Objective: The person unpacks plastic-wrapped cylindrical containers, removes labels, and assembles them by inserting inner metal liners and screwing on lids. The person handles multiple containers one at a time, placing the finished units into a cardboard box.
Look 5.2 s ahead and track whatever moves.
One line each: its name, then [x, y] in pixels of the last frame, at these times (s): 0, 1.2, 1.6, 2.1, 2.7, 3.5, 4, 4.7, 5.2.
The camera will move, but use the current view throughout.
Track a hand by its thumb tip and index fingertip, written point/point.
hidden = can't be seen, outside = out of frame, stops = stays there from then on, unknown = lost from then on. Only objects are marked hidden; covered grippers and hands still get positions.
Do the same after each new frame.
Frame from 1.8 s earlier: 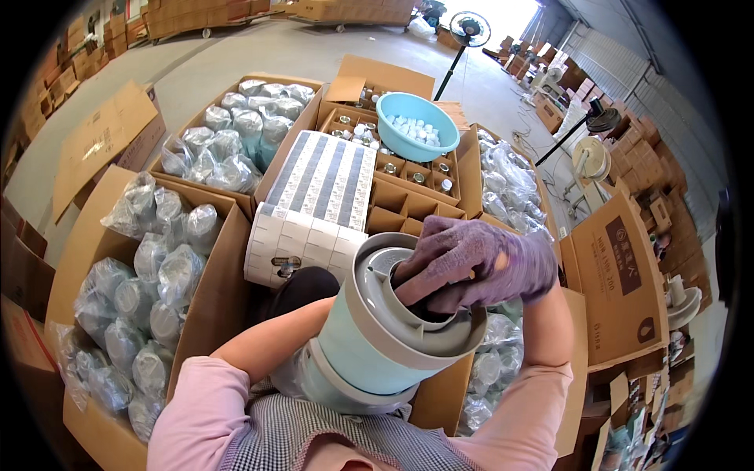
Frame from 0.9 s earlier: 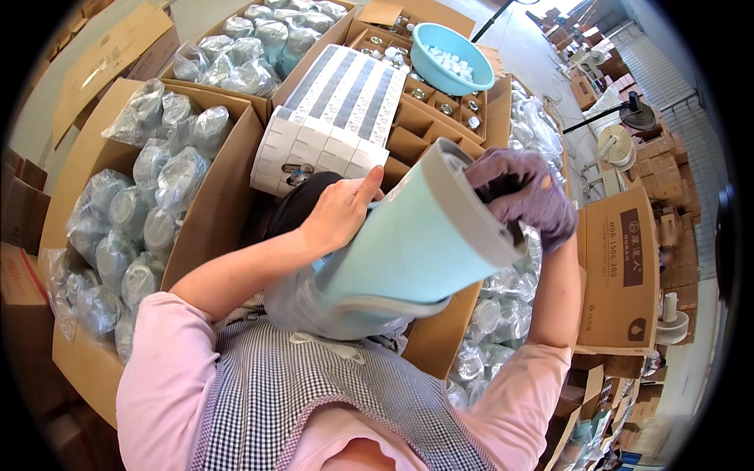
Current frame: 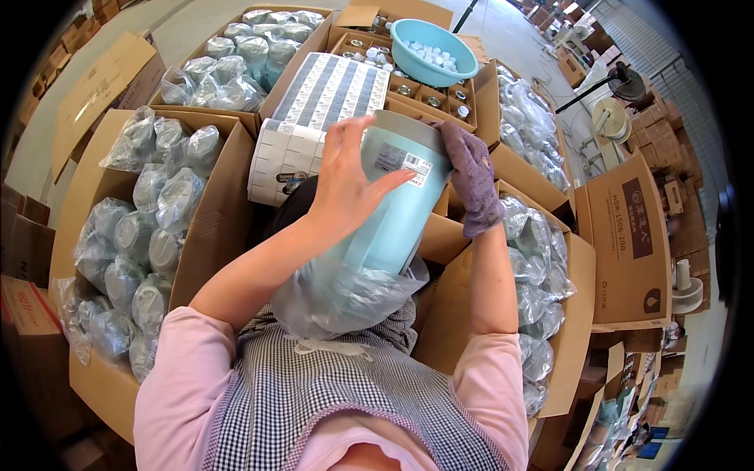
light blue thermos jug in plastic bag: [379, 212] [370, 228] [405, 225] [423, 180] [101, 189] [141, 162] [143, 218] [148, 186] [148, 186]
white label backing sheet: [289, 165] [289, 165] [289, 165] [289, 165] [289, 165] [289, 165] [289, 165] [319, 165] [379, 148]
left hand: [401, 166]/[384, 121] [431, 99]/[381, 44] [355, 312]/[372, 329] [341, 251]/[356, 232] [88, 234]/[82, 228] [127, 186]/[124, 188] [128, 228]/[130, 234] [270, 179]/[275, 155] [355, 186]/[362, 146]
right hand: [438, 147]/[432, 123] [471, 109]/[457, 105] [562, 151]/[562, 142] [624, 238]/[632, 204] [224, 157]/[227, 154] [315, 181]/[314, 181] [291, 223]/[292, 216] [356, 157]/[355, 134] [401, 137]/[404, 114]

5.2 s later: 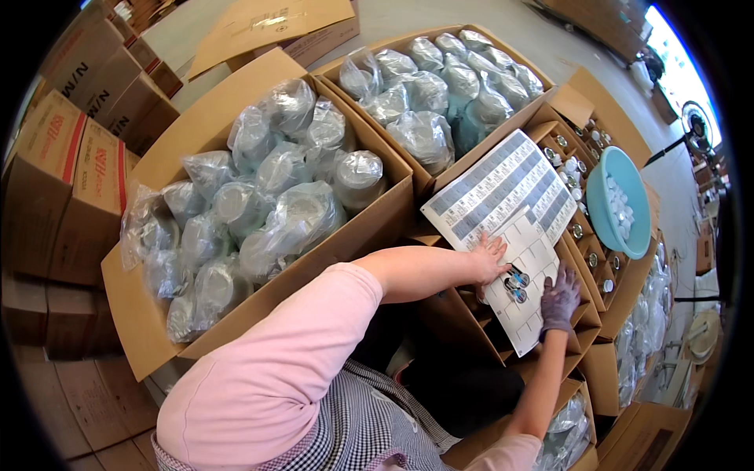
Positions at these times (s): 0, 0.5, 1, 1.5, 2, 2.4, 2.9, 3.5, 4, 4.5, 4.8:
beige thermos jug in plastic bag: [358, 180] [358, 180] [364, 180] [319, 128] [426, 311] [463, 386] [467, 377] [465, 356] [469, 424] [480, 415] [480, 419]
white label backing sheet: [522, 280] [517, 280] [516, 280] [517, 274] [540, 310] stops
black oval brand sticker: hidden hidden hidden hidden hidden hidden [517, 335] [510, 344] [491, 381] [491, 401] [492, 405]
left hand: [477, 301]/[510, 264] [353, 169]/[345, 173] [337, 205]/[333, 194] [277, 151]/[282, 139] [376, 302]/[387, 271] [439, 388]/[466, 331] [332, 377]/[351, 372] [362, 401]/[373, 401] [477, 397]/[491, 390] [478, 404]/[490, 401] [484, 396]/[491, 399]
right hand: [546, 281]/[564, 260] [525, 282]/[543, 264] [507, 295]/[522, 282] [511, 276]/[526, 268] [578, 270]/[562, 246] [515, 369]/[572, 323] [543, 352]/[558, 330] [594, 364]/[607, 343] [557, 375]/[557, 355] [560, 384]/[560, 371] [558, 390]/[559, 377]

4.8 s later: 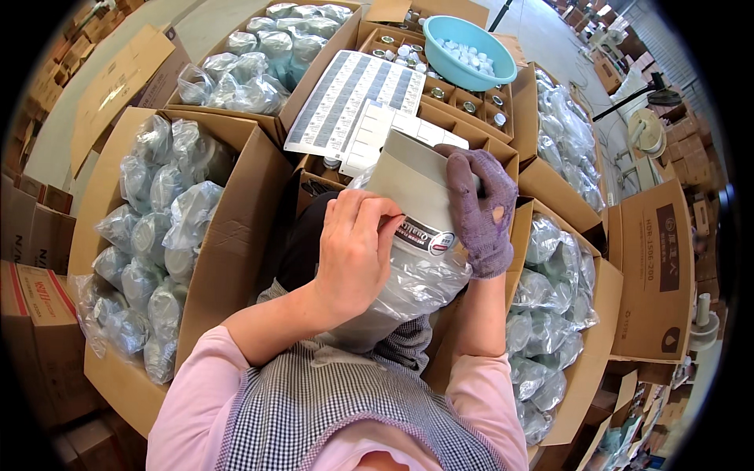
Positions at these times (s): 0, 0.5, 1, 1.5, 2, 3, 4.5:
beige thermos jug in plastic bag: [398, 235] [406, 236] [417, 224] [422, 225] [428, 208] [407, 239] [411, 242]
black oval brand sticker: [422, 235] [443, 248] [444, 236] [393, 98] [394, 145] stops
left hand: [389, 217]/[392, 210] [407, 248]/[412, 244] [424, 233]/[414, 210] [393, 102]/[383, 96] [385, 137]/[370, 112] [384, 234]/[378, 218] [414, 206]/[418, 192]
right hand: [449, 162]/[445, 156] [468, 171]/[463, 162] [467, 169]/[461, 161] [494, 192]/[486, 178] [510, 189]/[489, 175] [474, 164]/[472, 156] [444, 247]/[471, 140]

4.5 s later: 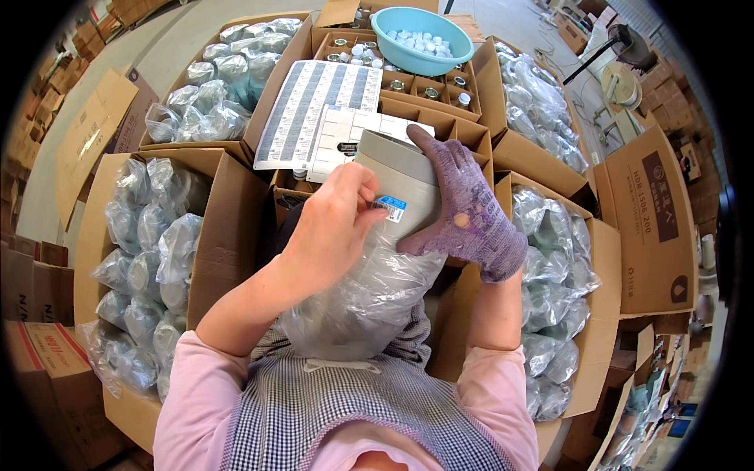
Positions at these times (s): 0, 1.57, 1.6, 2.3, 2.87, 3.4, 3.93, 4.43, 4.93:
blue and white barcode sticker: [390, 207] [325, 141] [343, 146] [400, 191] [381, 191] [394, 185] [382, 183] [342, 150] [340, 150]
left hand: [372, 206]/[371, 191] [339, 152]/[329, 144] [346, 156]/[335, 146] [389, 214]/[394, 179] [367, 200]/[368, 186] [389, 199]/[385, 183] [375, 189]/[369, 177] [344, 152]/[341, 152] [342, 157]/[338, 151]
right hand: [411, 240]/[416, 129] [414, 233]/[422, 128] [416, 231]/[423, 126] [402, 218]/[419, 121] [397, 233]/[414, 127] [405, 230]/[420, 129] [404, 230]/[420, 129] [419, 233]/[434, 134] [419, 239]/[435, 134]

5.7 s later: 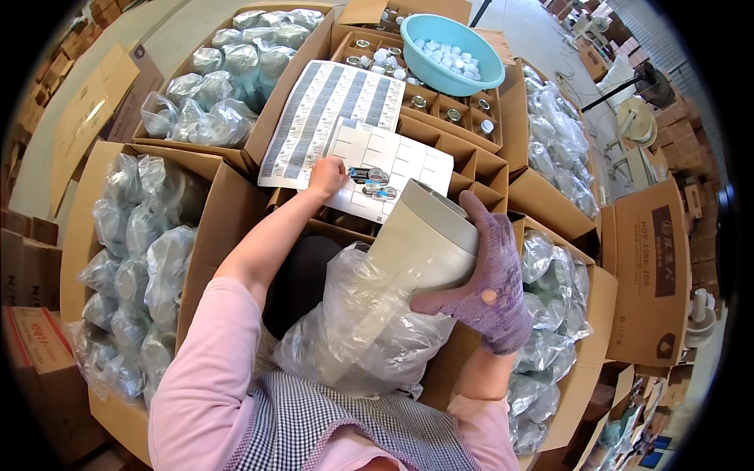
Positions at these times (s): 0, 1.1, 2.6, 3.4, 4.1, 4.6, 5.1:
left hand: [344, 178]/[342, 175] [351, 183]/[352, 183] [401, 152]/[397, 154] [390, 156]/[391, 157] [381, 148]/[386, 142] [389, 151]/[390, 152] [388, 151]/[390, 154]
right hand: [426, 300]/[469, 195] [426, 293]/[471, 196] [433, 158]/[431, 151] [392, 158]/[394, 167] [399, 149]/[402, 154] [396, 150]/[398, 157] [396, 154]/[398, 160]

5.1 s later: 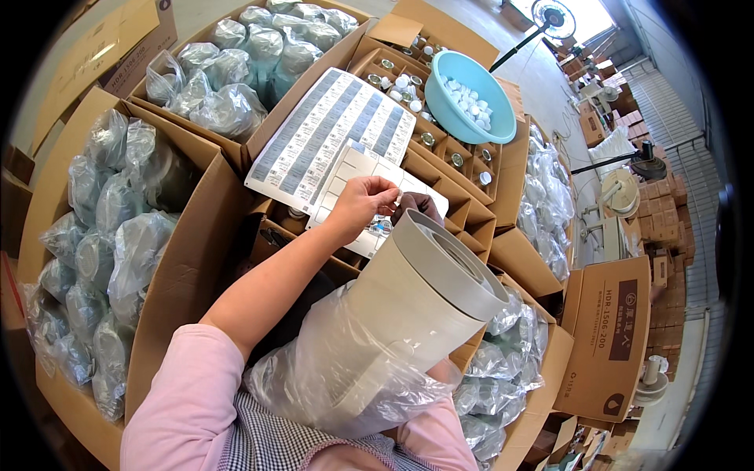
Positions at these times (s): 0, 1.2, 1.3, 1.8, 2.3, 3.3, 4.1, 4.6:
beige thermos jug in plastic bag: [384, 324] [378, 323] [379, 322] [361, 322] [394, 338] [367, 314] stops
left hand: [397, 190]/[397, 193] [375, 387]/[368, 341] [358, 365]/[357, 327] [380, 237]/[412, 230] [365, 332]/[363, 318] [355, 164]/[354, 149] [353, 162]/[364, 158] [354, 160]/[356, 159]
right hand: [404, 195]/[402, 200] [466, 268]/[465, 267] [496, 287]/[480, 289] [522, 281]/[475, 305] [569, 345]/[539, 334] [419, 190]/[423, 175] [378, 176]/[385, 168] [370, 188]/[387, 168]

